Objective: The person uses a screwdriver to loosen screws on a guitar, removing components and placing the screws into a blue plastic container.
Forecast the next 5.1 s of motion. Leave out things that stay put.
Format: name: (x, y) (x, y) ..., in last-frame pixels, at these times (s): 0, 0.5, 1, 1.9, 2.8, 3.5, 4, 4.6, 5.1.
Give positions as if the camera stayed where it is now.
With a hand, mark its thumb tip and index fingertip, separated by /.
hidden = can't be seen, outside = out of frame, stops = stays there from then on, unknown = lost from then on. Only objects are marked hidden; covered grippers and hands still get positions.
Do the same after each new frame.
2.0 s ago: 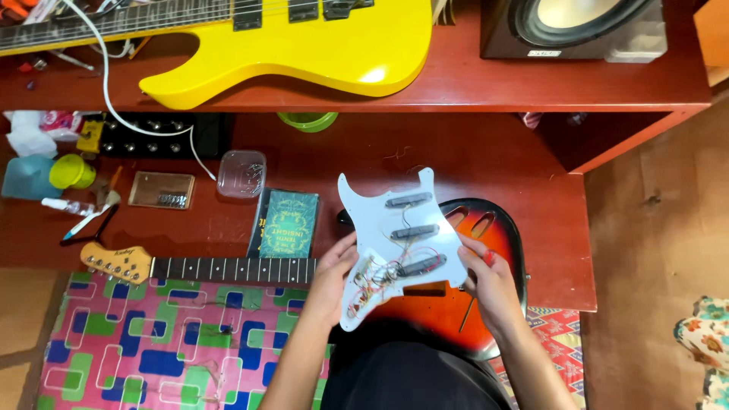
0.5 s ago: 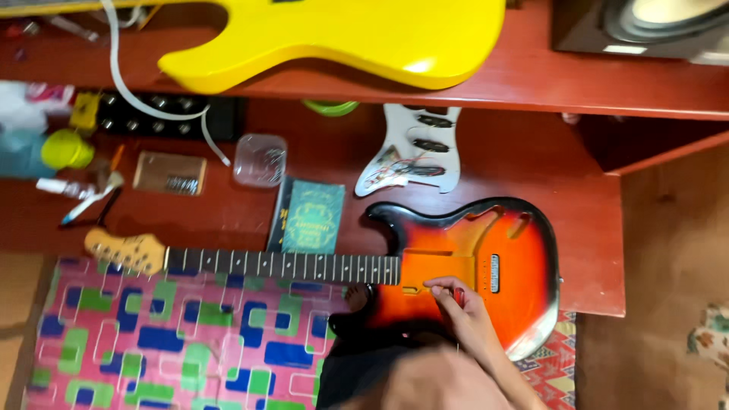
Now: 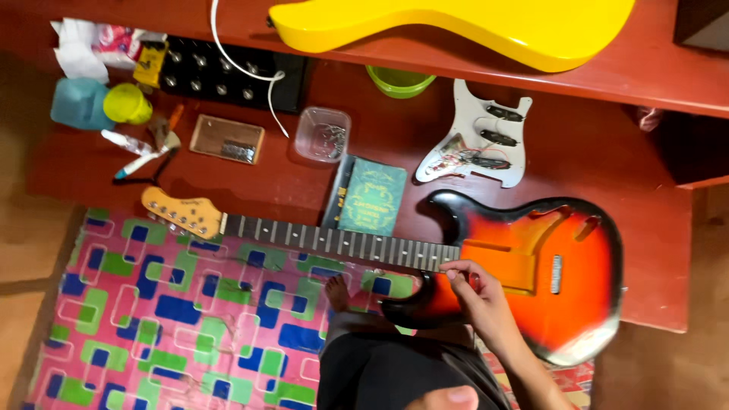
sunburst electric guitar with black back: (461, 257) (461, 257) (461, 257) (477, 264) (501, 255) (482, 244) stops
red-handled screwdriver: (469, 280) (380, 305) (406, 293) (393, 268) (426, 232) (409, 224) (406, 207) (399, 228) (403, 235)
right hand: (449, 272)/(439, 270) (369, 296)/(356, 292) (395, 272)/(384, 275) (434, 324)/(422, 307) (474, 211)/(491, 185) (447, 194)/(447, 179) (455, 189)/(451, 167) (449, 188)/(451, 168) (465, 200)/(467, 167)

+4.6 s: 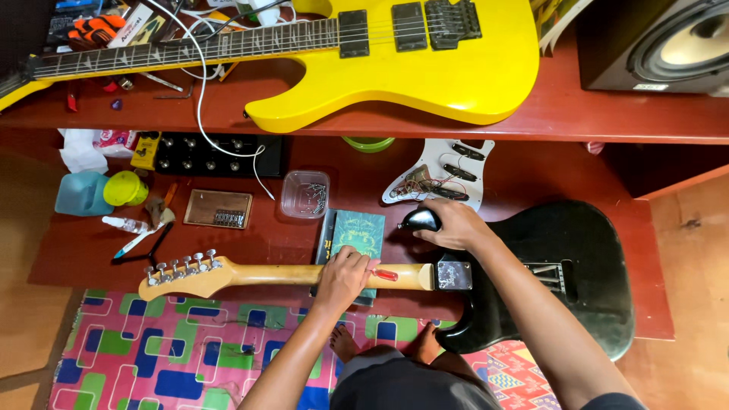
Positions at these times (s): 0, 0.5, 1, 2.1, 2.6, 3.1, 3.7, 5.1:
red-handled screwdriver: (382, 273) (384, 281) (542, 352) (588, 299) (588, 289) (584, 287) (587, 284) (611, 284)
left hand: (370, 269)/(365, 263) (379, 271)/(377, 266) (524, 346)/(509, 343) (518, 284)/(517, 266) (519, 291)/(517, 269) (521, 290)/(520, 268) (523, 288)/(521, 268) (607, 298)/(609, 284)
right hand: (419, 232)/(420, 213) (435, 242)/(433, 211) (549, 343)/(527, 340) (623, 292)/(596, 296) (617, 279)/(592, 285) (600, 275)/(600, 275) (615, 284)/(601, 282) (611, 297)/(601, 258)

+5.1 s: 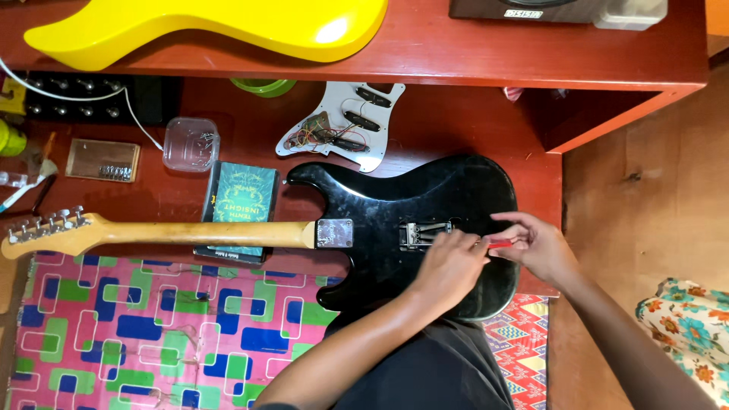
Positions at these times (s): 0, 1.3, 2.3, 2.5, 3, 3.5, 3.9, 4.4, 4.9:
red-handled screwdriver: (492, 244) (485, 239) (486, 225) stops
left hand: (481, 259)/(486, 245) (475, 245)/(477, 238) (475, 237)/(483, 221) (475, 238)/(483, 220) (472, 241)/(483, 221) (473, 239)/(483, 219) (476, 239)/(485, 221) (483, 231)/(483, 216) (484, 229)/(480, 224)
right hand: (493, 257)/(490, 217) (494, 240)/(493, 230) (495, 225)/(493, 216) (496, 224)/(493, 217) (495, 225)/(492, 217) (497, 222)/(493, 216) (496, 223)/(493, 216) (495, 219)/(490, 215) (495, 226)/(491, 216)

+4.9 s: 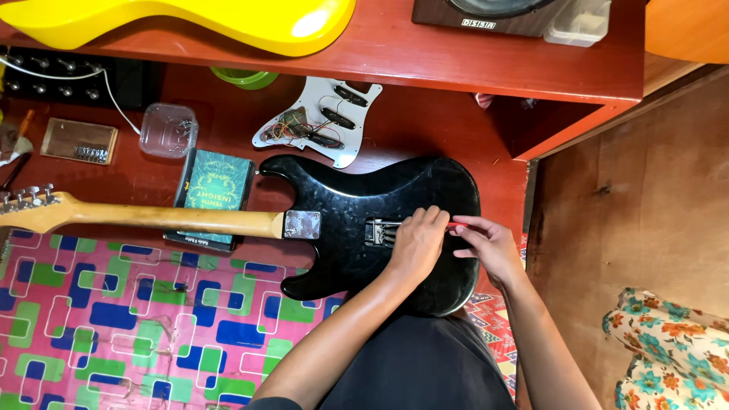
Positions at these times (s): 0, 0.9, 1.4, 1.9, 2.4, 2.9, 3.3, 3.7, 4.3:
red-handled screwdriver: (451, 225) (450, 227) (450, 224) (451, 229) (449, 248) stops
left hand: (446, 228)/(444, 223) (449, 235)/(444, 227) (449, 233)/(444, 231) (445, 233)/(442, 231) (440, 253)/(444, 249) stops
right hand: (456, 226)/(454, 216) (454, 228)/(455, 220) (452, 227)/(461, 209) (456, 225)/(455, 218) (460, 241)/(452, 242) (460, 236)/(453, 249) stops

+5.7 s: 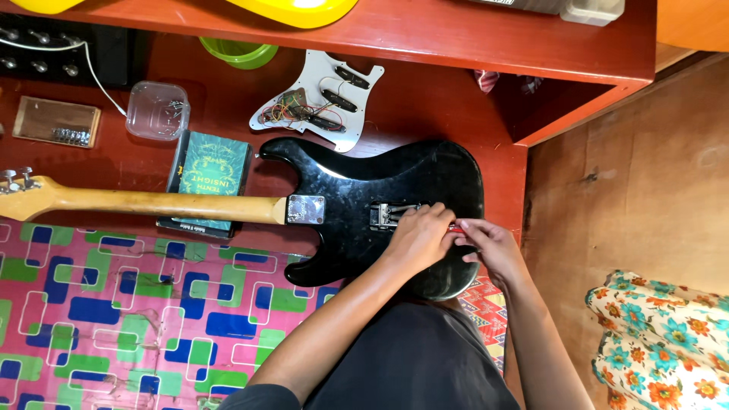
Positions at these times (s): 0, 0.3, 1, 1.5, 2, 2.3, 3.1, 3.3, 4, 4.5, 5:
red-handled screwdriver: (454, 228) (453, 228) (457, 224) (452, 221) (452, 215) (453, 214) (454, 209) (454, 206) (455, 210) (462, 211) (365, 197)
left hand: (449, 232)/(448, 226) (449, 231)/(446, 229) (449, 228)/(454, 222) (446, 223)/(454, 212) (446, 220)/(453, 212) (446, 219)/(454, 209) (446, 214)/(446, 210) (450, 216)/(450, 206) (452, 216)/(447, 215) (450, 216)/(451, 210) (374, 202)/(368, 199)
right hand: (462, 220)/(458, 220) (461, 225)/(461, 219) (464, 222)/(464, 216) (461, 215)/(459, 212) (461, 210)/(458, 209) (461, 208)/(458, 208) (459, 204)/(458, 201) (459, 205)/(459, 199) (460, 208)/(463, 199) (456, 221)/(464, 197) (408, 229)/(406, 226)

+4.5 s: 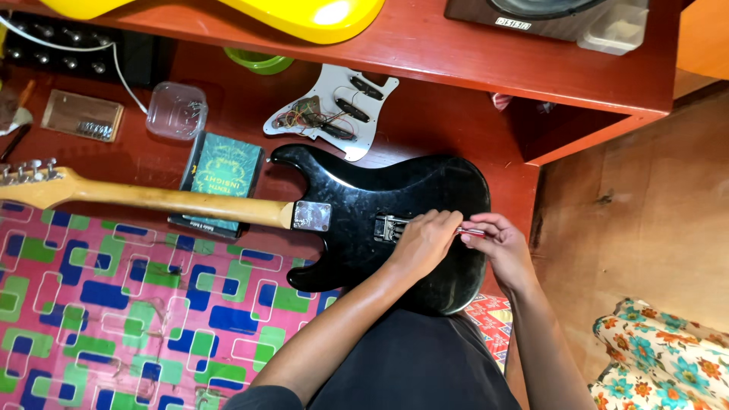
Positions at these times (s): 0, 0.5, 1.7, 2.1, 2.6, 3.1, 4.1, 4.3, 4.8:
red-handled screwdriver: (467, 230) (371, 210) (448, 243) (460, 248) stops
left hand: (455, 234)/(455, 229) (379, 215)/(374, 212) (441, 257)/(452, 243) (455, 253)/(459, 249) stops
right hand: (460, 239)/(470, 216) (411, 244)/(409, 241) (460, 233)/(447, 237) (473, 246)/(463, 244) (471, 241)/(461, 241) stops

